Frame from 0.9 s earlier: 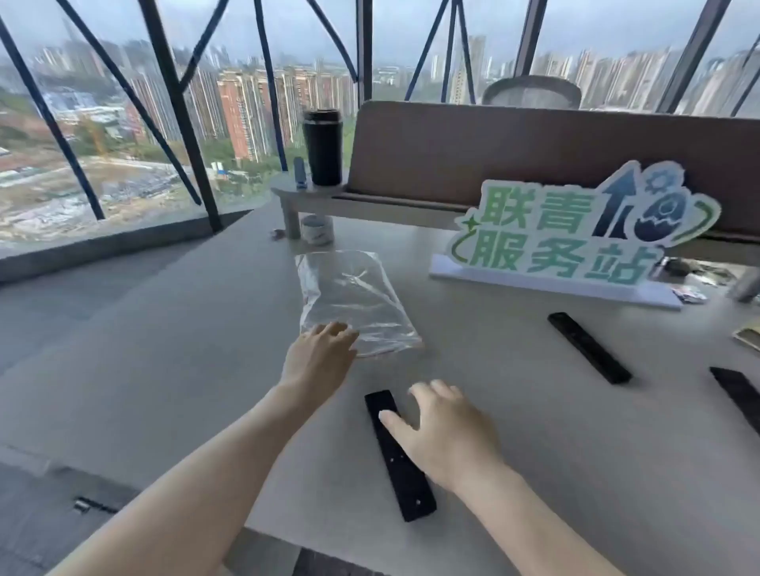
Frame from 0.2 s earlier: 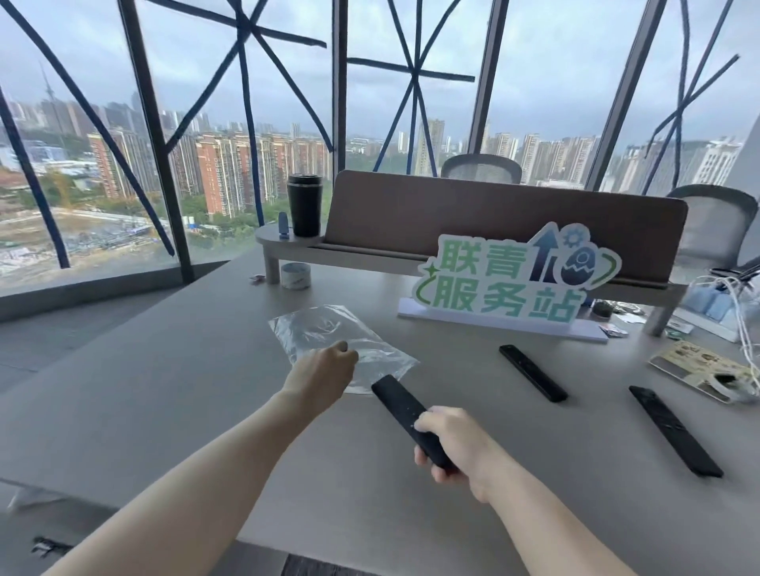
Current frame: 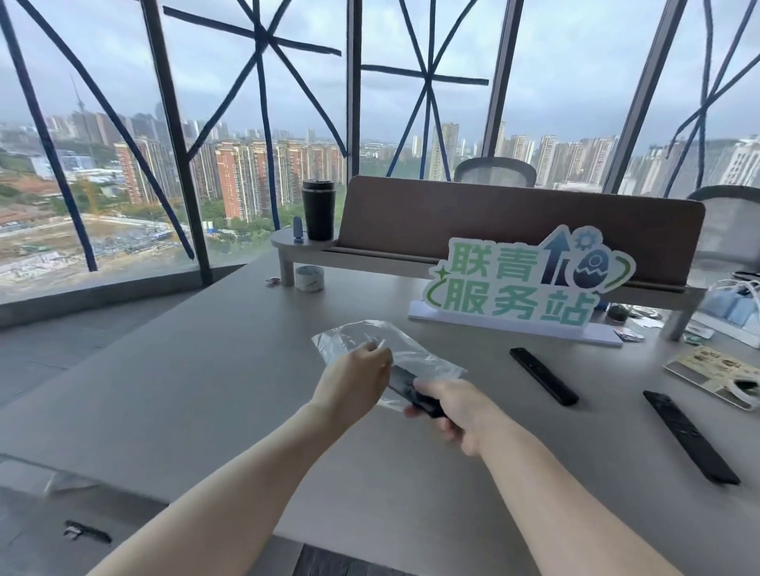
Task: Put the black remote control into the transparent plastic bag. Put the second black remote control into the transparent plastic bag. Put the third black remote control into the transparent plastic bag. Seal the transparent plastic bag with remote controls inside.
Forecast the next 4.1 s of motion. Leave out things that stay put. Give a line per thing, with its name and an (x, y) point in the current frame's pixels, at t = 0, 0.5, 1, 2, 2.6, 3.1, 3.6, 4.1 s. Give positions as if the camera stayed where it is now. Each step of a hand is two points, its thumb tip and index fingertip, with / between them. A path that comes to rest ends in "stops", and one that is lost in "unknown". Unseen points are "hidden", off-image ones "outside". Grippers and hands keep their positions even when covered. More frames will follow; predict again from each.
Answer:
transparent plastic zip bag: (386, 356) (413, 381) (428, 372) (445, 389) (433, 390) (430, 394) (503, 324) (583, 411)
black remote control: (410, 390) (430, 383) (430, 383) hidden hidden hidden hidden hidden
black remote control: (544, 375) (545, 376) (557, 379) (476, 403) hidden hidden hidden hidden
black remote control: (690, 436) (690, 436) (690, 436) (681, 432) (459, 401) hidden hidden hidden
left hand: (380, 362)/(378, 372) (421, 378)/(432, 377) (459, 341)/(461, 346) (487, 362)/(488, 373) (474, 369)/(470, 384) (429, 423)/(448, 398) (454, 243)/(454, 233) (502, 325)/(510, 304)
right hand: (415, 387)/(411, 397) (559, 404)/(555, 402) (557, 378)/(553, 392) (697, 457)/(720, 468) (502, 410)/(492, 422) (514, 409)/(503, 412) (611, 248)/(594, 243) (677, 306)/(685, 327)

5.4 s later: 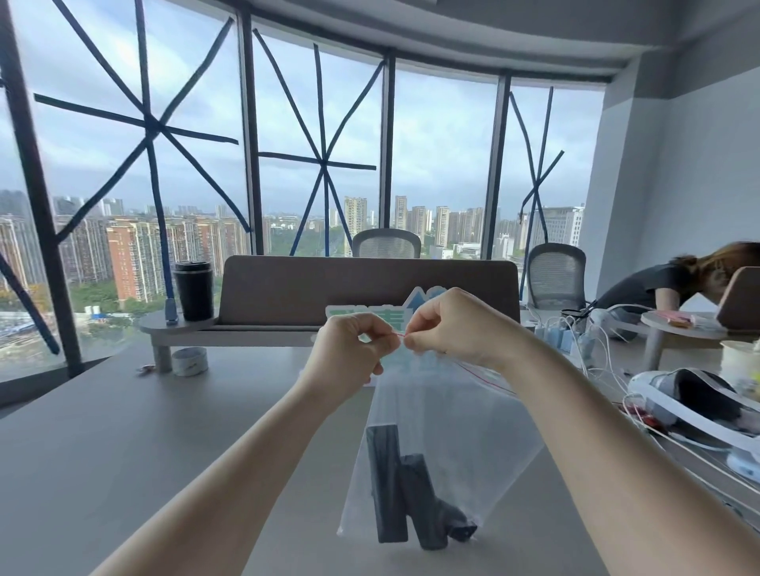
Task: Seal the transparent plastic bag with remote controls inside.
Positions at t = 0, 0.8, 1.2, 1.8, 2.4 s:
transparent plastic zip bag: (427, 445) (403, 434) (366, 428) (308, 432) (213, 346)
left hand: (397, 338)/(398, 345) (345, 333)/(349, 342) (308, 327)/(312, 334) (244, 324)/(247, 329) (148, 325)/(151, 321)
right hand: (406, 341)/(409, 350) (425, 345)/(430, 360) (442, 351)/(443, 365) (378, 339)/(413, 358) (253, 323)/(264, 334)

